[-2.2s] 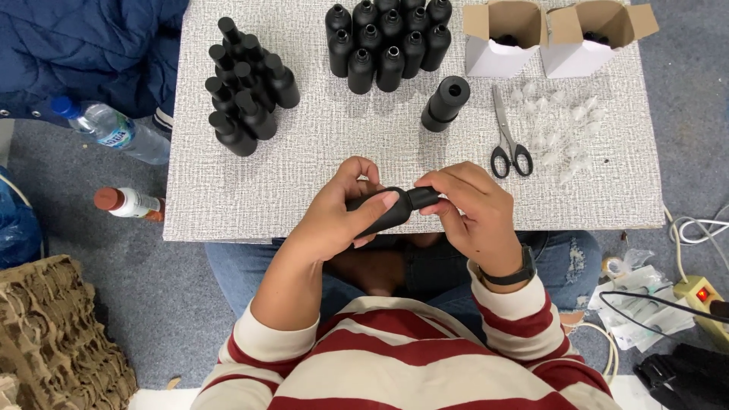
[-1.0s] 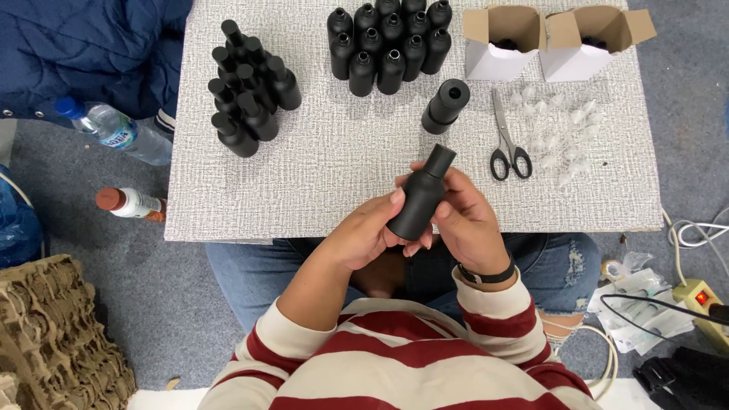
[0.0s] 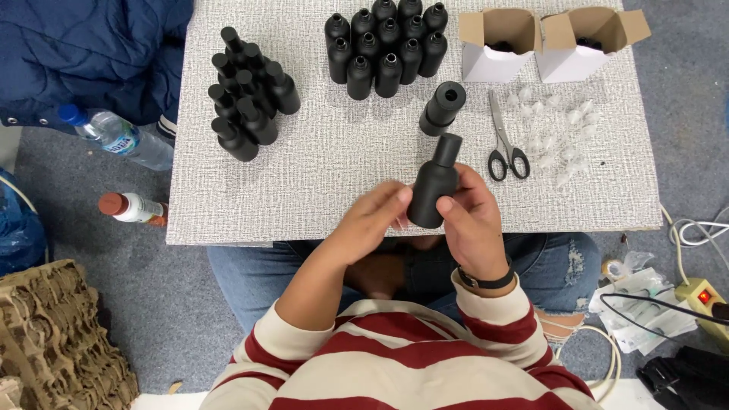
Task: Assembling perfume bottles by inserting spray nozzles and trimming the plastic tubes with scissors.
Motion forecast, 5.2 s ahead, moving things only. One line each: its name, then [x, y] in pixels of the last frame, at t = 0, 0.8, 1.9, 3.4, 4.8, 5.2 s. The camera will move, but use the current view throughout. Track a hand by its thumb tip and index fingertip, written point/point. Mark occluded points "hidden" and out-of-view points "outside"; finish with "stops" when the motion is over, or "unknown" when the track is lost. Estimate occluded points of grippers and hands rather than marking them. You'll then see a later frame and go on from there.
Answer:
black bottle with cap: [434, 184] [412, 199] [410, 179] [284, 102] [297, 96] [297, 96]
left hand: [405, 192]/[417, 202] [424, 174]/[424, 152] [370, 171]/[358, 143] [307, 167]/[314, 163] [377, 175]/[377, 167] [416, 176]/[406, 150]
right hand: [439, 196]/[439, 168] [413, 218]/[430, 199] [411, 185]/[411, 172] [284, 132]/[299, 105] [428, 221]/[422, 198] [556, 181]/[559, 177]

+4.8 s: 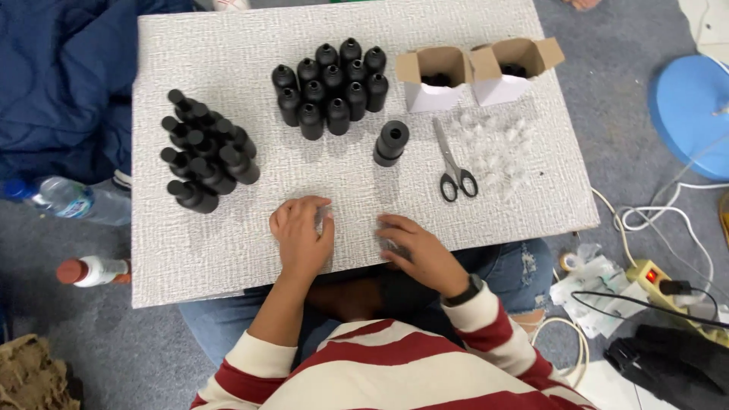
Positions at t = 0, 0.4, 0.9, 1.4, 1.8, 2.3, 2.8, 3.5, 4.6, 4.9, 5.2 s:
clear spray nozzle with tube: hidden hidden [498, 203] [524, 190] [526, 187] [521, 186] [519, 184] [434, 211] [335, 198] stops
left hand: [329, 216]/[327, 208] [364, 212]/[352, 189] [363, 213]/[358, 196] [363, 214]/[359, 198] [363, 214]/[359, 198] [362, 214]/[360, 200] [361, 214]/[359, 202] [396, 213]/[401, 210] [333, 196]/[340, 188] stops
right hand: [381, 253]/[373, 233] [488, 198]/[491, 195] [492, 203]/[497, 202] [526, 191]/[529, 191] [531, 187]/[533, 187] [525, 187]/[529, 187] [526, 182]/[523, 185] [438, 211]/[437, 207] [427, 170]/[448, 153] [432, 164]/[458, 148] [423, 149]/[449, 134]

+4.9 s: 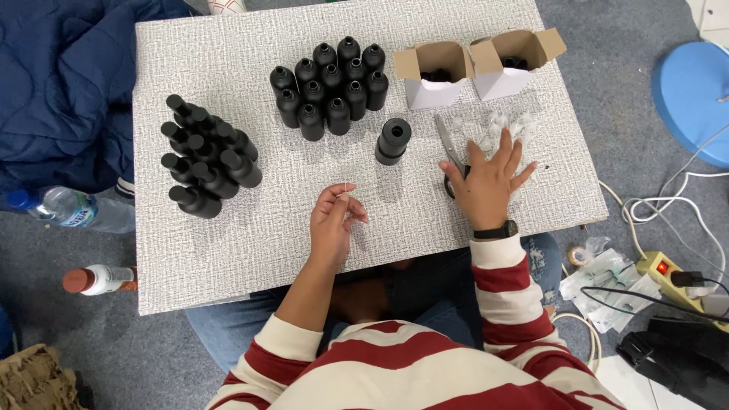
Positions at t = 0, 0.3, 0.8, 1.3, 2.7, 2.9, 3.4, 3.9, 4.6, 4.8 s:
black-handled scissors: [451, 156] [451, 156] [452, 165] [438, 188] [405, 225] [407, 230] [391, 245] [386, 255] [435, 215] [457, 208]
clear spray nozzle with tube: [346, 198] [344, 199] [346, 199] [342, 200] [382, 270] [370, 248] [367, 258] [356, 242] [339, 200] [333, 181]
left hand: [345, 196]/[351, 187] [346, 200]/[352, 184] [338, 194]/[343, 197] [347, 198]/[344, 192] [381, 275]/[385, 276] [369, 241]/[374, 232] [385, 252]/[383, 246] [356, 236]/[356, 231] [337, 199]/[341, 193] [332, 176]/[333, 167]
right hand: [444, 163]/[470, 146] [435, 148]/[461, 132] [445, 198]/[456, 185] [443, 214]/[461, 204] [383, 258]/[387, 250] [383, 261]/[389, 250] [376, 264]/[382, 258] [373, 270]/[376, 263] [391, 235]/[401, 217] [409, 221]/[407, 198]

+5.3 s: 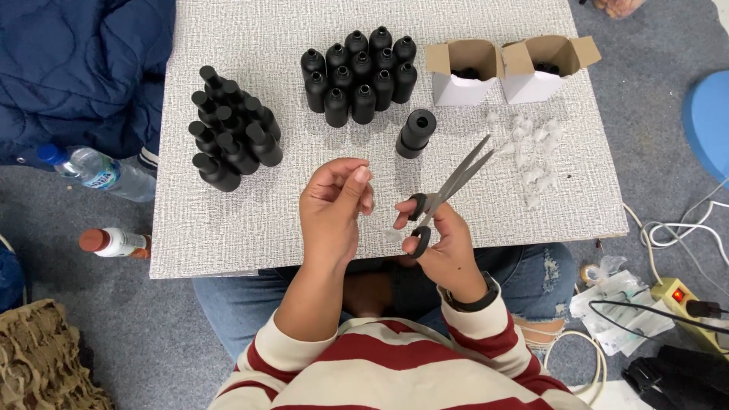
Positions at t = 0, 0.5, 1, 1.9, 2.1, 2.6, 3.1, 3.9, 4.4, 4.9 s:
black-handled scissors: [440, 199] [431, 207] [404, 221] [401, 223] [402, 222] [403, 221] [401, 222] [401, 220] [402, 221] [434, 213]
clear spray nozzle with tube: [364, 174] [371, 187] [378, 188] [379, 197] [381, 198] [384, 200] [383, 200] [377, 207] [378, 206] [426, 181]
left hand: [363, 168]/[365, 161] [377, 180]/[380, 176] [384, 182]/[384, 179] [385, 189]/[385, 190] [386, 191]/[385, 190] [389, 194]/[388, 193] [390, 195]/[386, 199] [387, 201]/[381, 202] [388, 203]/[381, 202] [431, 181]/[429, 177]
right hand: [398, 249]/[400, 208] [393, 253]/[403, 202] [383, 246]/[399, 236] [383, 250]/[403, 244] [384, 250]/[405, 246] [384, 249]/[405, 247] [382, 250]/[401, 247] [383, 250]/[406, 248] [383, 248]/[405, 249] [415, 225]/[425, 238]

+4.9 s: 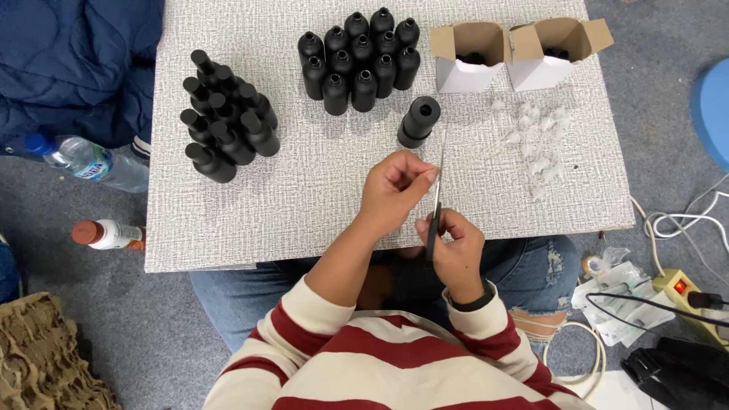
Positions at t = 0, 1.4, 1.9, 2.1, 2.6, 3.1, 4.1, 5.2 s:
black-handled scissors: [436, 207] [468, 187] [489, 167] [473, 160] stops
clear spray nozzle with tube: [429, 174] [458, 164] [322, 172] [312, 177] [272, 179] [280, 178] [408, 195] [408, 188]
left hand: [434, 174]/[432, 170] [467, 162]/[469, 157] [323, 161]/[322, 169] [312, 167]/[315, 170] [262, 173]/[264, 168] [270, 174]/[274, 168] [327, 153]/[340, 151] [302, 44]/[309, 23]
right hand: [417, 219]/[428, 233] [446, 203]/[444, 225] [482, 197]/[494, 195] [479, 185]/[488, 180] [326, 221]/[327, 178] [439, 248]/[444, 212] [410, 199]/[408, 190] [408, 193]/[408, 185]

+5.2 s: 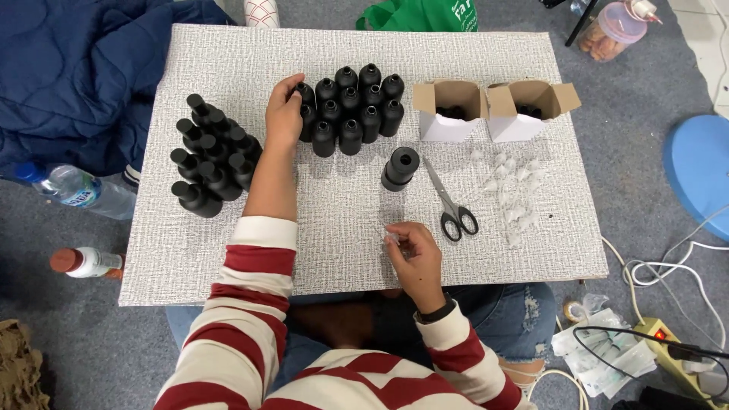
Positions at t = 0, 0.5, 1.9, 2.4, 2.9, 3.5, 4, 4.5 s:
clear spray nozzle with tube: [388, 233] [390, 236] [451, 227] [461, 236] [451, 239] [425, 256] [408, 268] [398, 272]
black bottle without cap: [303, 95] [300, 94] [330, 234] [324, 240] [323, 240] [328, 255] [328, 266] [323, 265]
left hand: [295, 94]/[303, 76] [298, 89]/[287, 88] [344, 258]/[334, 213] [341, 262]/[331, 219] [335, 252]/[334, 221] [338, 255]/[344, 235] [339, 269]/[347, 249] [335, 266]/[343, 249]
right hand: [388, 238]/[388, 230] [389, 237]/[388, 231] [444, 234]/[459, 226] [457, 244]/[472, 235] [446, 247]/[460, 235] [423, 260]/[422, 252] [415, 268]/[408, 267] [401, 276]/[396, 273]

